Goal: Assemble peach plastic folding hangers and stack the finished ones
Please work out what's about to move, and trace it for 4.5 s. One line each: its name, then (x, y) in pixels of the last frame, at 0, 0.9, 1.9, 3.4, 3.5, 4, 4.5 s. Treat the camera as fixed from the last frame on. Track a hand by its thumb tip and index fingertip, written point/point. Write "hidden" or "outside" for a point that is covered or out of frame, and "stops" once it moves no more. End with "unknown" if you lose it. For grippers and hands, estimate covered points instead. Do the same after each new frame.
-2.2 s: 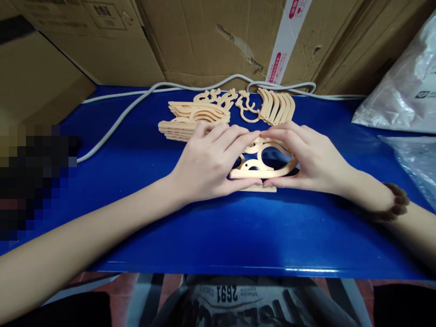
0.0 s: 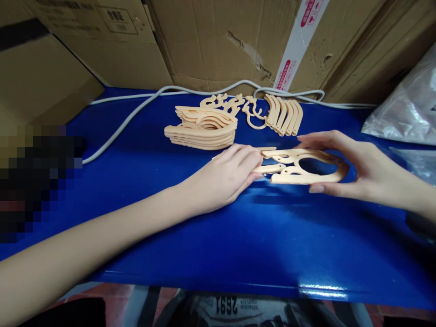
peach folded plastic hanger: (308, 166) (317, 148) (304, 152) (204, 116) stops
peach folding hanger body: (256, 162) (256, 164) (252, 177) stops
left hand: (261, 174)/(260, 170) (263, 180)/(261, 176) (285, 206)/(307, 138) (191, 131)/(199, 94) (192, 132)/(199, 93) (195, 142)/(207, 90) (208, 141)/(218, 95)
right hand: (307, 188)/(299, 142) (313, 168)/(311, 127) (297, 182)/(297, 131) (288, 175)/(278, 161) stops

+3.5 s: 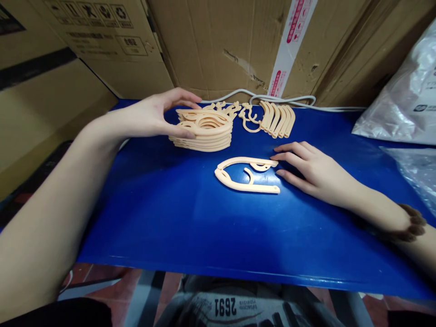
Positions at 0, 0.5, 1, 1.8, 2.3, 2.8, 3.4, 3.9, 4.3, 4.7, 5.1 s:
peach folded plastic hanger: (203, 121) (204, 121) (205, 121) (204, 121) (203, 121) (206, 123) (213, 123) (212, 123) stops
left hand: (192, 135)/(199, 102) (195, 144)/(205, 99) (207, 143)/(215, 103) (209, 143)/(215, 102) (204, 143)/(216, 103) (204, 150)/(221, 107) (206, 146)/(227, 111) (207, 149)/(227, 113) (200, 146)/(220, 120) (199, 147)/(218, 116) (201, 146)/(221, 116)

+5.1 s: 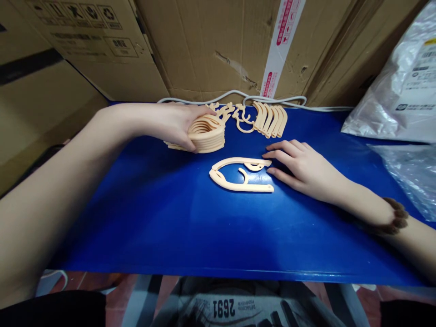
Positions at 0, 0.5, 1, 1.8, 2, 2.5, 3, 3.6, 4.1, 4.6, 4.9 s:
peach plastic hanger hook: (239, 113) (241, 112) (247, 128) (265, 168) (266, 166) (263, 164) (274, 148) (274, 151) (278, 148) (261, 105) (243, 117)
left hand: (196, 147)/(215, 117) (194, 148)/(214, 118) (202, 148)/(213, 117) (250, 182)/(244, 182) (251, 183)/(244, 180) (252, 185)/(253, 161) (249, 196)/(253, 182) (247, 191)/(252, 190) (248, 188)/(252, 186) (250, 192)/(255, 190) (249, 191)/(256, 189)
right hand: (270, 169)/(264, 159) (247, 122)/(254, 121) unknown

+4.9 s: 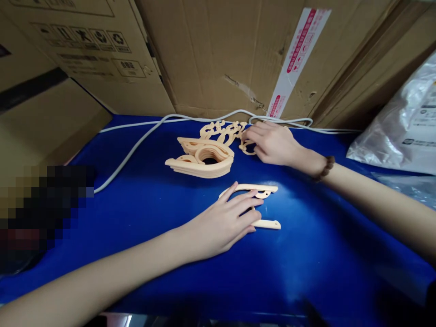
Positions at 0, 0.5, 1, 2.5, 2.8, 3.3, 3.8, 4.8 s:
peach plastic hanger hook: hidden (225, 132) (222, 131) (323, 192) (313, 185) (284, 210) (280, 206) (287, 204)
left hand: (254, 228)/(260, 222) (254, 226)/(260, 219) (252, 225)/(261, 219) (256, 224)/(254, 205) (257, 223)/(253, 207) (252, 221)/(252, 204) (252, 222)/(251, 202) (250, 216)/(253, 207)
right hand: (254, 141)/(244, 139) (230, 134)/(225, 131) (228, 141)/(226, 133) (311, 192)/(324, 200) (310, 189)/(315, 204) (282, 221)/(286, 221) (280, 211)/(279, 210) (277, 210)/(283, 219)

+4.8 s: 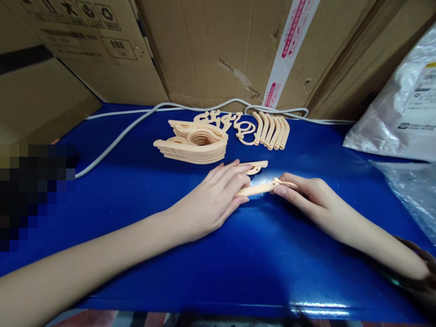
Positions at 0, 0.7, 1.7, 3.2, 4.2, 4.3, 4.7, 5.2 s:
peach folding hanger body: (245, 178) (248, 179) (247, 183) (242, 221) (241, 212) (242, 209) (244, 197) (250, 207)
peach plastic hanger hook: (285, 183) (286, 185) (282, 190) (300, 266) (278, 238) (274, 231) (264, 222) (255, 213)
left hand: (246, 197)/(249, 190) (247, 198)/(252, 195) (247, 200)/(248, 197) (246, 203)/(255, 190) (244, 198)/(252, 187) (243, 199)/(253, 188) (242, 199)/(254, 192) (230, 197)/(258, 191)
right hand: (274, 189)/(281, 201) (277, 188)/(285, 202) (278, 196)/(277, 190) (277, 317)/(269, 254) (269, 254)/(251, 231) (268, 248)/(250, 228) (270, 211)/(255, 208) (271, 206)/(264, 191)

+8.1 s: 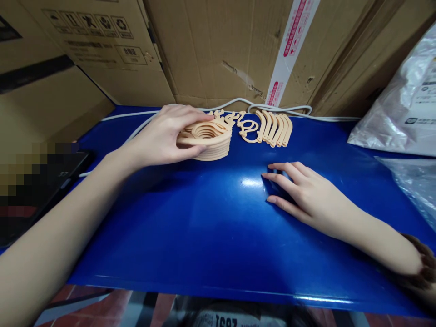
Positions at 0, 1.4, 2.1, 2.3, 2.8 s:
left hand: (205, 148)/(216, 120) (196, 154)/(199, 114) (196, 151)/(200, 110) (203, 152)/(203, 99) (261, 212)/(267, 174)

